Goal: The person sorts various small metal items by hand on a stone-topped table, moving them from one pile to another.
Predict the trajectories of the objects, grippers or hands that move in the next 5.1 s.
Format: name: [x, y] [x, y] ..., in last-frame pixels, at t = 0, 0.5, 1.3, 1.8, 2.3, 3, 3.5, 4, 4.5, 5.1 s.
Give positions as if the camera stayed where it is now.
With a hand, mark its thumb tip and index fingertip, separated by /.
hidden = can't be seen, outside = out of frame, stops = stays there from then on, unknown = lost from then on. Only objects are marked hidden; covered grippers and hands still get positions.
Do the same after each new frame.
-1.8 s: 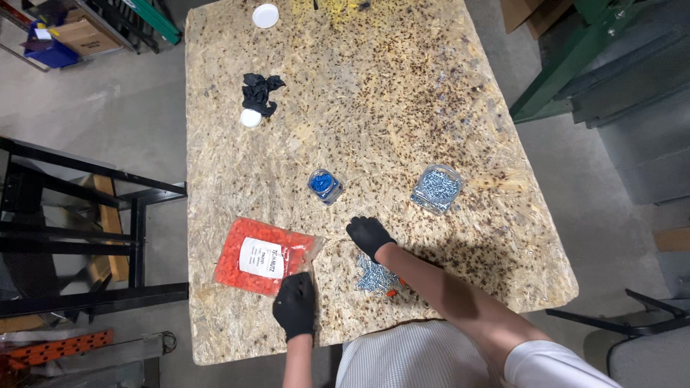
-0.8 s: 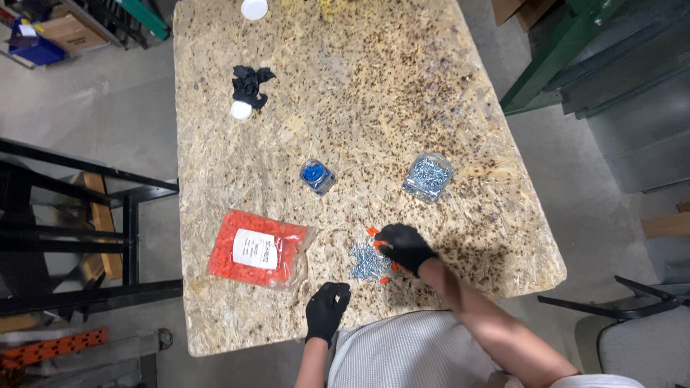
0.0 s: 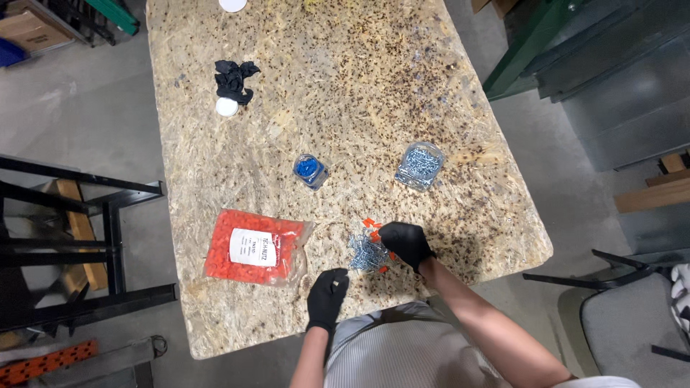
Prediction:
orange wire connector: [375, 236] [335, 273] hidden hidden hidden hidden hidden hidden hidden hidden
left hand: [345, 278]/[345, 271] [337, 273]/[334, 266] [296, 267]/[296, 255] [337, 286]/[346, 279] [337, 285]/[345, 280] [341, 244]/[349, 233] [344, 248]/[349, 237] [346, 261]/[343, 250] [293, 257]/[292, 252] [295, 259]/[297, 257]
right hand: [383, 238]/[379, 235] [375, 260]/[363, 258] [405, 240]/[401, 236] [365, 246]/[363, 245] [365, 249]/[361, 241] [396, 197]/[393, 209] [368, 228]/[365, 221] [353, 243]/[350, 241] [364, 241]/[361, 239] [375, 215]/[368, 210]

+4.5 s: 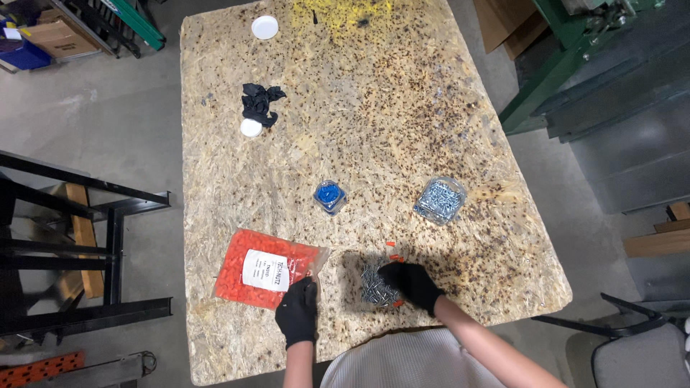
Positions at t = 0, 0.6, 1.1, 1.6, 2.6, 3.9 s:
left hand: [311, 285]/[309, 279] [312, 287]/[313, 285] [353, 310]/[356, 304] [353, 316]/[361, 310] [355, 318]/[361, 309] [358, 298]/[366, 291]
right hand: [384, 274]/[380, 271] [395, 247]/[389, 242] [375, 266]/[372, 258] [371, 266]/[369, 261] [439, 198]/[435, 194] [376, 284]/[368, 284]

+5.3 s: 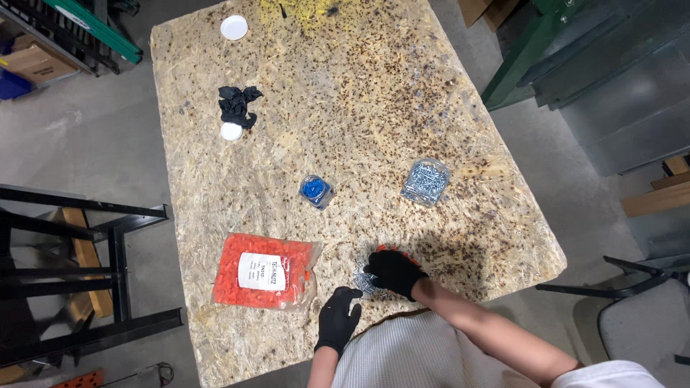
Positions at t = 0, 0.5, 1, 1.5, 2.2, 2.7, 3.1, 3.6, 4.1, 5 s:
orange wire connector: hidden hidden [379, 254] [379, 254] [378, 258] [372, 259] [351, 254] [355, 253] [307, 276] hidden
left hand: [358, 304]/[361, 294] [356, 301]/[357, 291] [355, 299]/[358, 289] [354, 299]/[357, 289] [351, 295]/[354, 286] [353, 290]/[352, 279] [346, 286]/[342, 277] [357, 257]/[352, 252] [315, 288]/[309, 283] [364, 312]/[366, 305]
right hand: [374, 279]/[365, 267] [376, 277]/[365, 271] [392, 220]/[400, 225] [416, 192]/[407, 196] [384, 255]/[377, 248] [373, 262]/[370, 257] [382, 261]/[376, 256] [425, 273]/[424, 262] [434, 269]/[425, 264] [379, 279]/[375, 278]

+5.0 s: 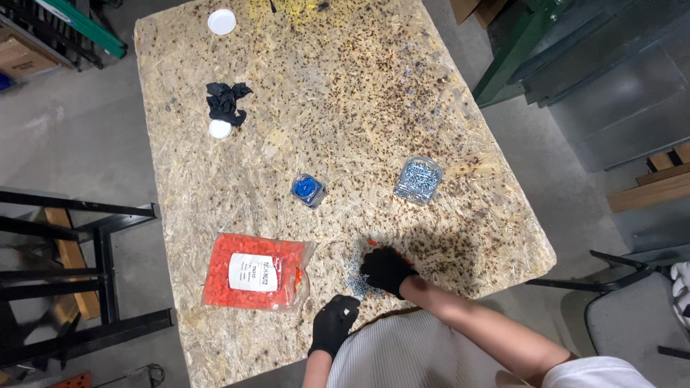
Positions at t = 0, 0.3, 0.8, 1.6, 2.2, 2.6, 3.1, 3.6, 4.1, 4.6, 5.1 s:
orange wire connector: [372, 242] [372, 242] [372, 242] [372, 242] [356, 275] [345, 298] hidden hidden hidden hidden hidden
left hand: [356, 311]/[359, 304] [355, 310]/[357, 305] [357, 309]/[358, 302] [355, 309]/[356, 302] [348, 296]/[350, 285] [348, 299]/[345, 291] [294, 281]/[295, 285] [323, 298]/[330, 290] [350, 315]/[357, 316] [350, 304]/[356, 302] [351, 302]/[357, 301]
right hand: [371, 277]/[367, 276] [369, 275]/[364, 269] [373, 249]/[373, 248] [375, 233]/[372, 228] [356, 281]/[351, 282] [356, 290]/[352, 295] [383, 256]/[380, 252] [372, 275]/[364, 265] [367, 276]/[360, 272] [369, 268]/[362, 258] [426, 178]/[421, 165]

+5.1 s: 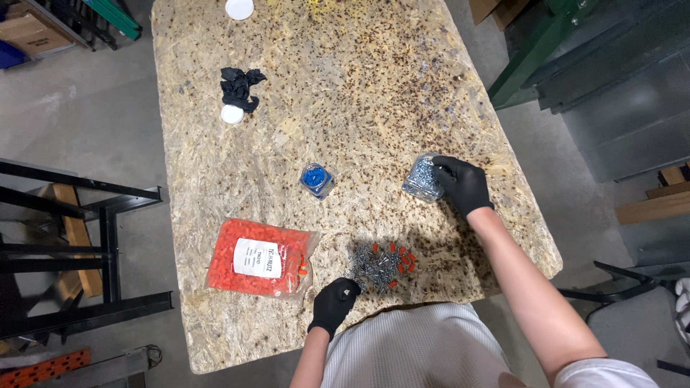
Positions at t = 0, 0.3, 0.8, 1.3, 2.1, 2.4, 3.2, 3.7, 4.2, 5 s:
orange wire connector: [375, 248] [375, 248] [368, 250] [352, 280] hidden hidden hidden hidden hidden hidden
left hand: [353, 292]/[359, 292] [351, 293]/[359, 291] [351, 283]/[355, 277] [351, 282]/[352, 273] [289, 261]/[287, 270] [316, 267]/[316, 271] [357, 295]/[358, 290] [355, 294]/[356, 287] [356, 293]/[359, 287] [345, 281]/[348, 276]
right hand: [437, 173]/[433, 160] [391, 212]/[387, 217] [367, 253]/[369, 249] [358, 278]/[357, 279] [366, 275]/[365, 269] [393, 237]/[389, 234] [388, 254]/[380, 263] [382, 261]/[372, 260] [435, 185]/[432, 177] [399, 235]/[391, 232]

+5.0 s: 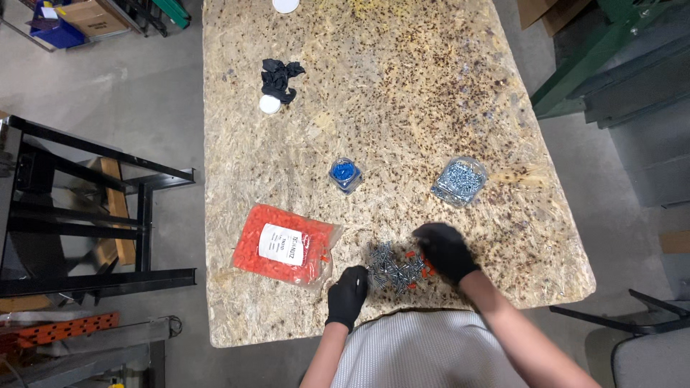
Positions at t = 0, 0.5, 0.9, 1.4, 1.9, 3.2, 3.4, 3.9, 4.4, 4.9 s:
left hand: [364, 279]/[367, 274] [376, 279]/[378, 268] [385, 281]/[381, 271] [328, 264]/[326, 265] [317, 262]/[315, 264] [377, 283]/[377, 282] [377, 285]/[377, 283] [378, 289]/[380, 282] [377, 288]/[377, 284] [383, 293]/[380, 279]
right hand: [422, 239]/[415, 235] [405, 259]/[406, 262] [389, 278]/[384, 271] [410, 248]/[408, 251] [436, 243]/[433, 239] [389, 271]/[384, 265] [390, 271]/[384, 264] [393, 265]/[387, 251] [394, 266]/[389, 257] [445, 201]/[442, 222]

